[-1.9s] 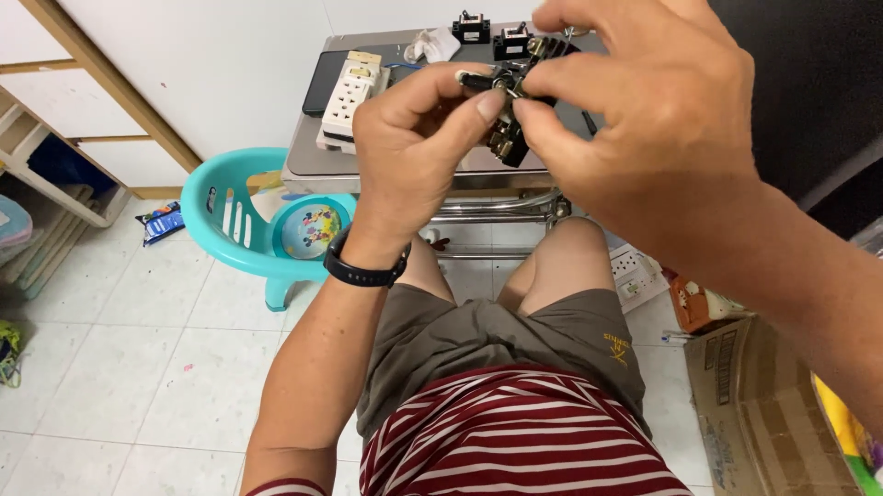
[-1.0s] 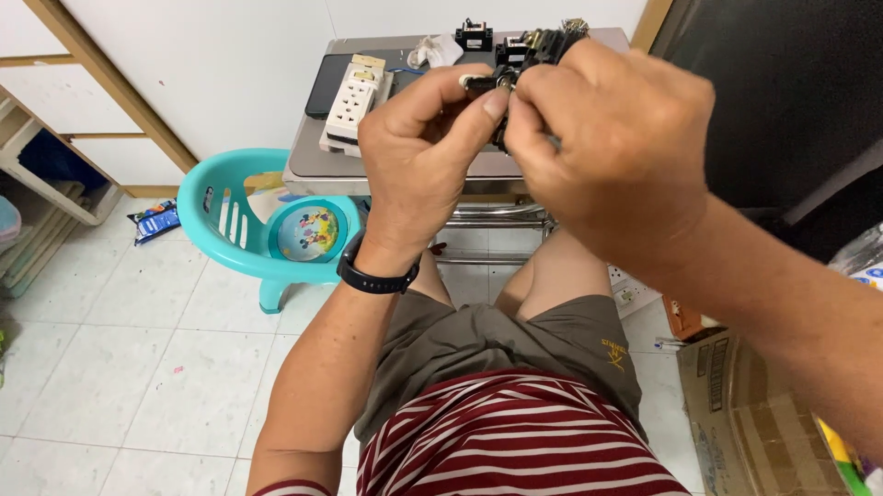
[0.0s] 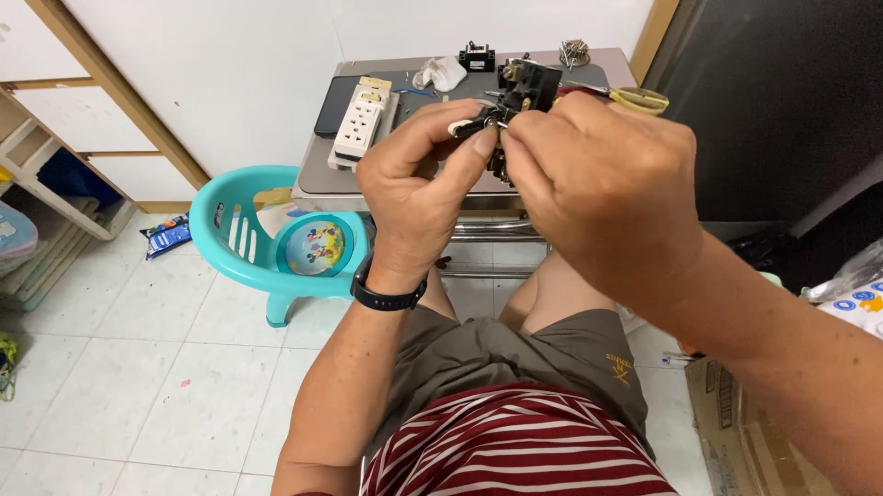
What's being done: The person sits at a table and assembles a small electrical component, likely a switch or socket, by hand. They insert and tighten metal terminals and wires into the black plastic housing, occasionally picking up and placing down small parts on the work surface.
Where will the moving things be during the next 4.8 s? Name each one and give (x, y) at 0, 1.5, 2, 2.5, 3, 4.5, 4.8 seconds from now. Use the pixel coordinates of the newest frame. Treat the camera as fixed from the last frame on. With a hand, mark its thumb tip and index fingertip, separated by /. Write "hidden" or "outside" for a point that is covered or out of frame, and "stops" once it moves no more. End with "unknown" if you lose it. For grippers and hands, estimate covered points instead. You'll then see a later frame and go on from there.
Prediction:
black switch mechanism with lever: (510, 113) (501, 155) (515, 179) (518, 198) (513, 203) (577, 223) (574, 217)
left hand: (485, 136)/(474, 110) (485, 154)/(482, 137) (487, 164)/(484, 146) (501, 174)/(500, 168) (505, 182)/(508, 174) (590, 183)/(598, 176) (559, 178)/(568, 184)
right hand: (528, 102)/(551, 171) (523, 141)/(517, 170) (517, 156)/(514, 143) (534, 194)/(519, 161) (519, 193)/(545, 203) (566, 220)/(603, 187) (568, 218)/(610, 179)

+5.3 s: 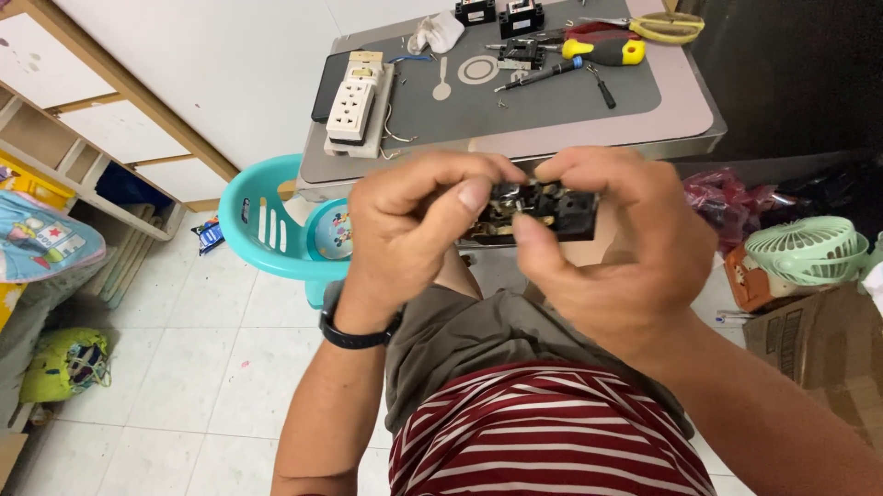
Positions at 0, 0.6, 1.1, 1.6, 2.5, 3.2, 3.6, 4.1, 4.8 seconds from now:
black switch mechanism with lever: (531, 212) (533, 196) (519, 161) (502, 141) (488, 139) (492, 132) (493, 150) (507, 138) (486, 101)
left hand: (484, 181)/(498, 193) (508, 203)/(500, 172) (503, 181)/(494, 156) (484, 166)/(490, 151) (477, 155)/(470, 130) (478, 152)/(485, 143) (488, 154)/(497, 137) (487, 144)/(479, 169) (482, 101)/(488, 88)
right hand: (524, 204)/(577, 173) (529, 208)/(572, 157) (530, 153)/(540, 181) (535, 159)/(529, 191) (512, 139)/(502, 147) (526, 152)/(504, 161) (523, 151)/(523, 165) (525, 153)/(521, 140) (536, 117)/(525, 110)

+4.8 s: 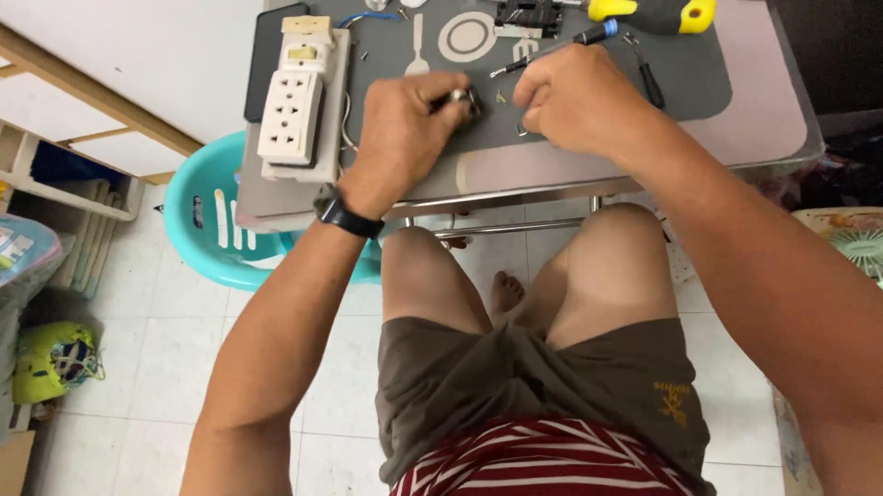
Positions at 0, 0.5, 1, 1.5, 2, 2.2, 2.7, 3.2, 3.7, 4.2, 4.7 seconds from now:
black switch mechanism with lever: (468, 105) (454, 117) (454, 111) (450, 114) (448, 107) (451, 117) (454, 114) (456, 116) (460, 115) stops
left hand: (462, 105)/(469, 87) (444, 117)/(446, 107) (444, 115)/(447, 99) (450, 97)/(452, 98) (457, 116)/(463, 104) (454, 117)/(457, 106) (452, 116)/(454, 95) (455, 116)/(457, 97) (458, 117)/(459, 105) (452, 117)/(458, 96) (451, 112)/(453, 99)
right hand: (534, 121)/(519, 110) (531, 131)/(522, 137) (525, 125)/(518, 125) (468, 102)/(468, 115) (448, 96)/(442, 86) (442, 88)/(449, 96) (460, 92)/(463, 108) (447, 95)/(458, 112) (472, 94)/(455, 108) (456, 93)/(450, 101) (490, 102)/(523, 97)

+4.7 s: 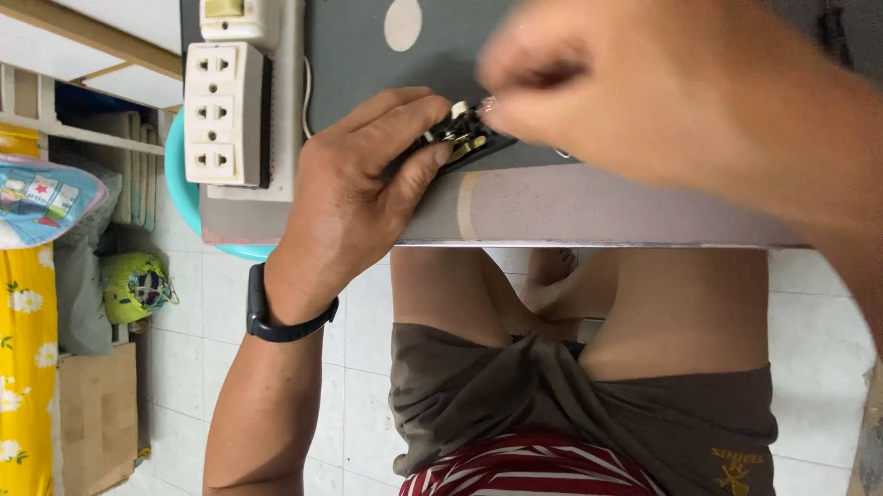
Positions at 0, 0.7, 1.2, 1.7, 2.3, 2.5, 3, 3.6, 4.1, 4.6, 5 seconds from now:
black switch mechanism with lever: (466, 135) (455, 135) (443, 151) (462, 161) (471, 157) (466, 156) (461, 154) (461, 148) (462, 148) (459, 147) (457, 156)
U-shaped metal clip: (563, 153) (609, 119) (647, 90) (621, 103) (498, 146) (484, 139) (474, 136) (480, 116) (481, 125) stops
left hand: (445, 141)/(450, 112) (431, 142)/(432, 143) (416, 171)/(420, 147) (428, 167)/(455, 126) (456, 162)/(439, 90) (449, 160)/(435, 82) (448, 149)/(451, 88) (449, 138)/(456, 131) (450, 143)/(451, 144) (449, 141)/(458, 141) (443, 148)/(466, 140)
right hand: (519, 107)/(579, 111) (599, 151)/(596, 142) (664, 103)/(661, 108) (626, 113)/(629, 124) (519, 157)/(504, 169) (502, 148)/(489, 150) (487, 137)/(486, 144) (499, 115)/(506, 128) (503, 126)/(494, 134) (492, 125)/(479, 126) (495, 120)/(486, 129)

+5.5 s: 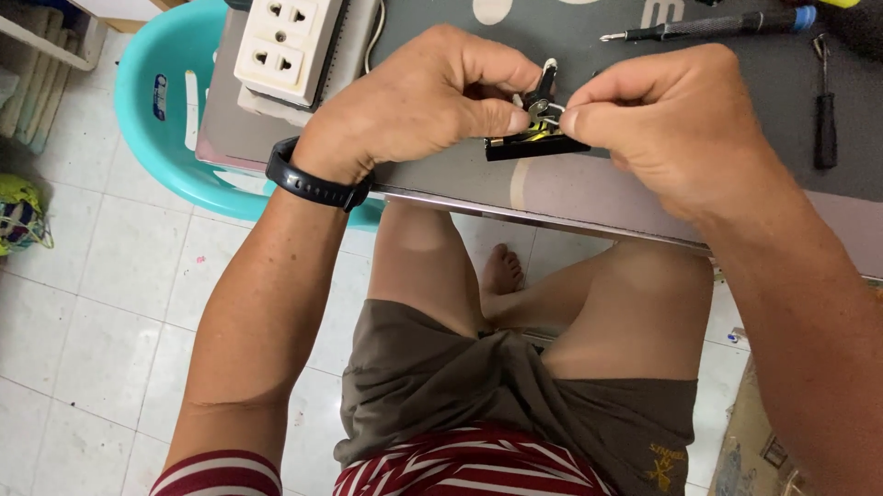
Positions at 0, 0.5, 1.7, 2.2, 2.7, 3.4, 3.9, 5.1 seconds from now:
black switch mechanism with lever: (535, 128) (536, 126) (549, 134) (537, 136) (536, 136) (551, 167) (534, 159) (522, 120)
U-shaped metal clip: (553, 114) (557, 110) (573, 115) (601, 113) (604, 122) (557, 157) (540, 154) (584, 146)
left hand: (528, 122)/(541, 125) (526, 119)/(548, 120) (519, 147)/(566, 71) (476, 122)/(575, 72) (547, 183)/(525, 55) (532, 233)/(559, 77) (521, 220)/(566, 65) (496, 172)/(572, 50)
right hand: (574, 114)/(566, 121) (580, 111)/(570, 114) (597, 122)/(579, 132) (618, 121)/(601, 127) (620, 129)/(605, 136) (588, 168)/(580, 176) (573, 161)/(584, 182) (600, 152)/(606, 161)

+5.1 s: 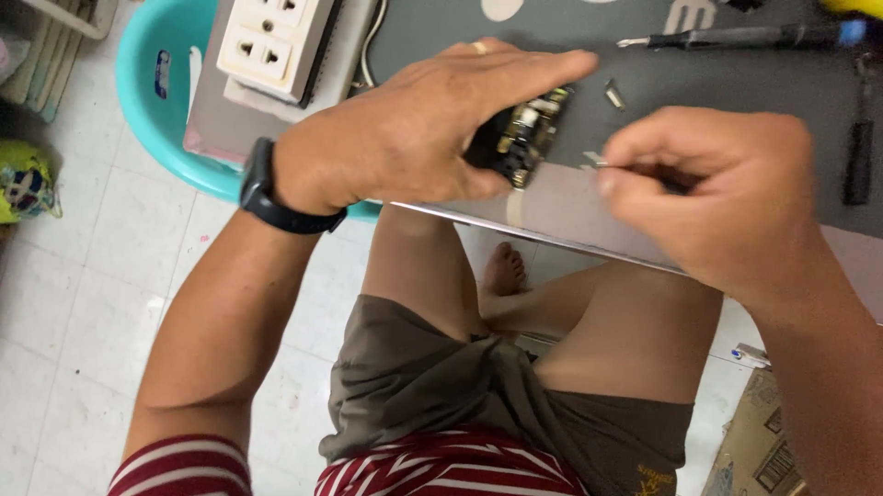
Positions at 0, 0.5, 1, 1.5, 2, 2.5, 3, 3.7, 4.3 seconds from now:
U-shaped metal clip: (593, 163) (751, 149) (756, 148) (536, 189) (528, 179) (509, 202) (509, 168) (624, 163) (561, 188)
small metal pin: (614, 95) (614, 95) (579, 125) (546, 153) (516, 179) (489, 186) (493, 158) (502, 167) (509, 175)
left hand: (496, 185)/(586, 60) (606, 76)/(604, 83) (489, 136)/(512, 159) (497, 164)/(498, 179) (505, 178)/(498, 160) (482, 173)/(499, 175) (472, 155)/(487, 170) (492, 163)/(506, 154) (509, 213)/(505, 148)
right hand: (610, 171)/(616, 181) (758, 158)/(760, 170) (769, 168)/(758, 174) (547, 204)/(547, 214) (536, 192)/(531, 194) (512, 207)/(520, 216) (516, 179)/(515, 187) (627, 171)/(632, 183) (563, 201)/(573, 207)

